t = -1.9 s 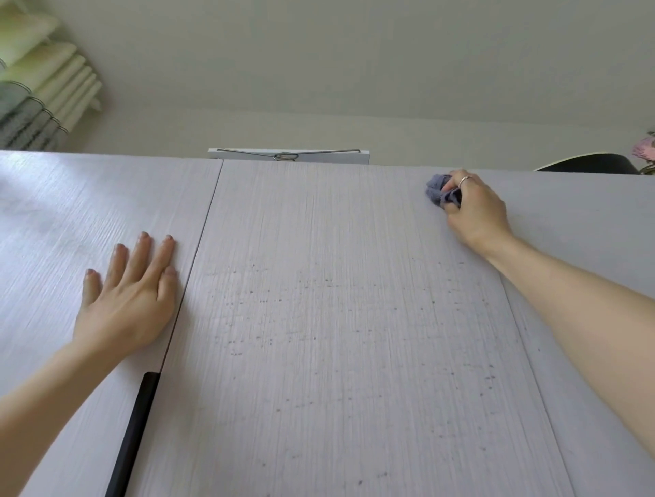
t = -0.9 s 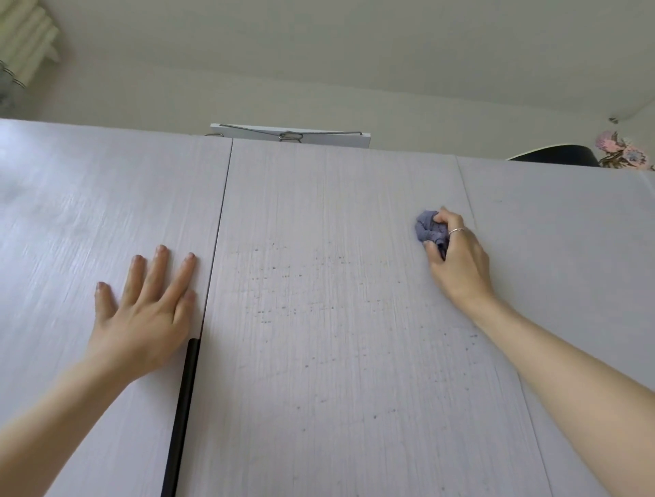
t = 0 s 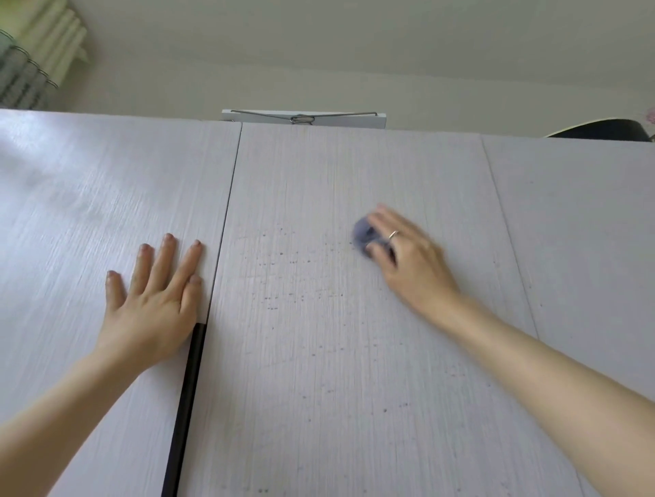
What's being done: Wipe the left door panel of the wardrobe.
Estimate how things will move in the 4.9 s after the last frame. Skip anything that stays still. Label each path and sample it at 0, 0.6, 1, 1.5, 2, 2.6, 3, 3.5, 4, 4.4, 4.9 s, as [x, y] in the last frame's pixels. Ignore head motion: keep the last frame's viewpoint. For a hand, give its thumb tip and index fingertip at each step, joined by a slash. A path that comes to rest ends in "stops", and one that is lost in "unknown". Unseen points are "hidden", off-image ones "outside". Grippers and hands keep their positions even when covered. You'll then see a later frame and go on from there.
purple cleaning cloth: [369, 237] [292, 279] [254, 279] [235, 254] [231, 208] [236, 299] [229, 347] [267, 325] [318, 310] [332, 350] [374, 337]
left hand: [189, 276]/[192, 233] [191, 273]/[189, 233] [190, 275]/[189, 234] [176, 293]/[180, 245] [175, 294]/[182, 248] [186, 289]/[182, 250] [178, 297]/[177, 254] [178, 307]/[178, 263] [185, 316]/[188, 278] [183, 328]/[186, 285] [186, 328]/[188, 287]
right hand: [372, 243]/[362, 221] [297, 285]/[279, 269] [261, 281]/[243, 275] [247, 251]/[228, 247] [241, 202]/[223, 185] [248, 303]/[233, 286] [237, 366]/[221, 347] [280, 338]/[262, 318] [329, 327]/[311, 301] [344, 366]/[323, 339] [385, 351]/[364, 324]

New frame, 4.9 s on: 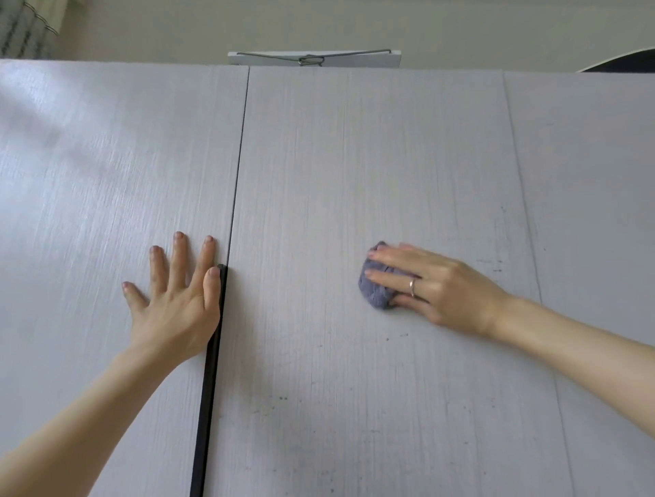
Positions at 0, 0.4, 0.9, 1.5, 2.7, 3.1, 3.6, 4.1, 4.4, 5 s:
purple cleaning cloth: [380, 278] [409, 315] [461, 293] [485, 194] [469, 433] [423, 433] [382, 450] [341, 433] [349, 310] [252, 425]
left hand: [210, 269]/[209, 233] [211, 269]/[209, 236] [209, 271]/[206, 239] [209, 274]/[209, 239] [209, 317]/[209, 279] [207, 320]/[209, 282] [208, 320]/[208, 284] [206, 323]/[205, 284] [206, 324]/[206, 283] [207, 328]/[203, 290]
right hand: [390, 290]/[371, 266] [411, 330]/[397, 301] [459, 307]/[454, 277] [490, 196]/[501, 164] [456, 435]/[457, 400] [415, 436]/[421, 383] [386, 448]/[371, 405] [348, 431]/[328, 403] [342, 319]/[349, 287] [265, 401]/[251, 398]

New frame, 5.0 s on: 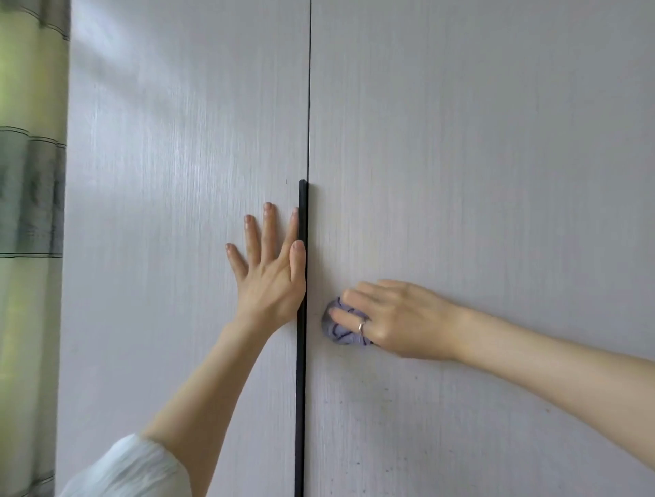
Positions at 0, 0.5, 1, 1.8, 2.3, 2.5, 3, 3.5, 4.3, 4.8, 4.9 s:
purple cleaning cloth: [344, 322] [324, 257] [301, 124] [268, 113] [324, 125] [327, 185] [323, 359] [324, 394] [402, 339] [446, 327] [440, 382]
left hand: [295, 241]/[288, 206] [294, 251]/[293, 214] [286, 257]/[289, 215] [286, 256]/[289, 214] [288, 257]/[290, 215] [293, 253]/[290, 213] [294, 296]/[293, 258] [294, 333]/[290, 290] [295, 339]/[287, 300] [294, 346]/[285, 307] [295, 350]/[283, 310]
right hand: [355, 302]/[340, 301] [341, 280]/[325, 244] [297, 123]/[299, 96] [270, 109]/[264, 92] [320, 122]/[318, 93] [333, 198]/[333, 171] [344, 364]/[321, 336] [345, 388]/[321, 371] [406, 353]/[400, 323] [444, 338]/[451, 309] [445, 410]/[446, 374]

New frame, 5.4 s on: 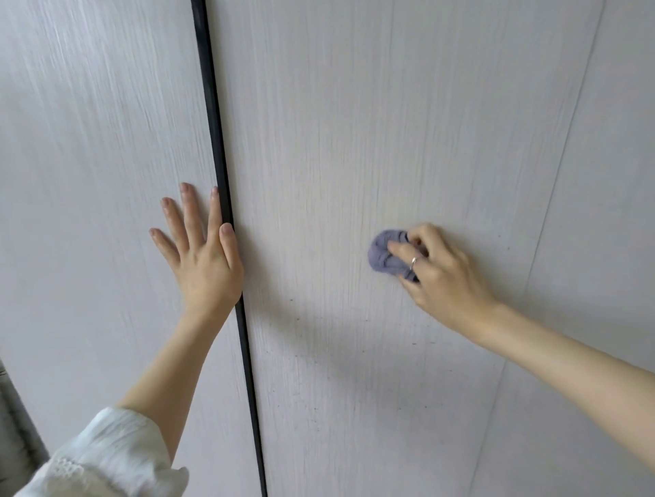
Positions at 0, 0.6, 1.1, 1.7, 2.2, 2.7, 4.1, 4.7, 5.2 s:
purple cleaning cloth: [394, 254] [436, 299] [470, 286] [495, 304] [488, 313] [483, 300] [409, 284] [357, 307] [311, 340]
left hand: [221, 224]/[206, 188] [219, 227]/[205, 192] [218, 231]/[206, 193] [221, 244]/[207, 209] [223, 268]/[212, 233] [227, 275]/[214, 242] [228, 279]/[214, 248] stops
right hand: [405, 261]/[398, 245] [456, 303]/[442, 284] [486, 295]/[477, 272] [497, 315]/[503, 292] [484, 318]/[499, 298] [475, 302]/[492, 282] [413, 294]/[409, 262] [364, 322]/[349, 294] [326, 339]/[305, 321]

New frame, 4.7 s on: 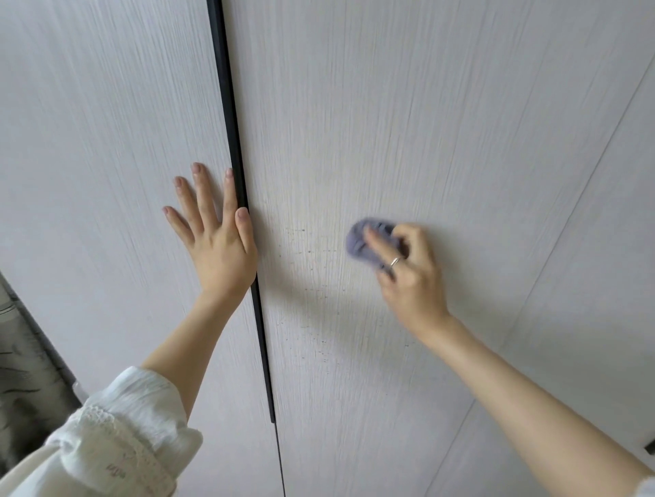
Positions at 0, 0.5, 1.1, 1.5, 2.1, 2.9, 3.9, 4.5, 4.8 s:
purple cleaning cloth: [374, 242] [323, 274] [298, 297] [277, 281] [264, 213] [281, 330] [340, 361] [381, 350] [414, 319]
left hand: [236, 205]/[218, 169] [236, 207]/[218, 171] [237, 211]/[224, 174] [237, 214]/[226, 178] [238, 224]/[230, 188] [248, 289]/[242, 257] stops
right hand: [380, 258]/[366, 227] [338, 274]/[317, 254] [315, 286]/[294, 279] [288, 272]/[272, 264] [283, 219]/[263, 193] [290, 322]/[279, 316] [363, 367]/[342, 350] [386, 360]/[388, 339] [411, 323]/[427, 313]

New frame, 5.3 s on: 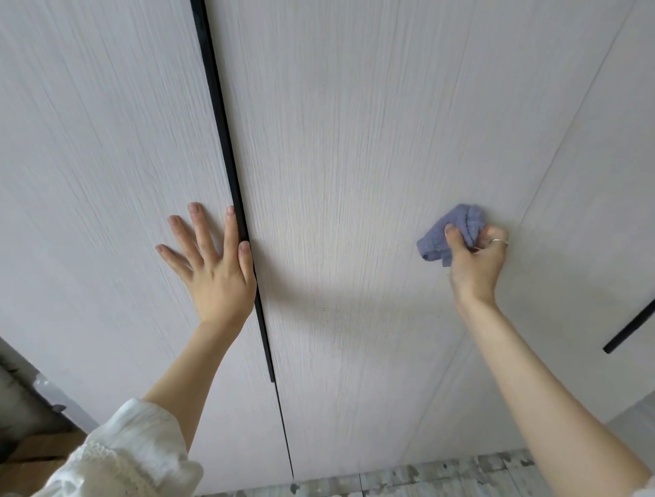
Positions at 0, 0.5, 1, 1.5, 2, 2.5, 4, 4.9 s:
purple cleaning cloth: [451, 234] [465, 208] [472, 279] [461, 302] [469, 280] [455, 291] [400, 279] [327, 338]
left hand: [238, 240]/[219, 203] [239, 241]/[221, 202] [240, 242]/[221, 202] [239, 243]/[224, 204] [242, 259]/[226, 225] [247, 289]/[235, 258] [260, 329]/[245, 299] [262, 331]/[247, 302]
right hand: [450, 228]/[473, 230] [462, 200]/[488, 203] [472, 270]/[479, 274] [460, 294]/[471, 300] [470, 289]/[475, 271] [458, 299]/[466, 275] [411, 288]/[406, 273] [339, 333]/[318, 336]

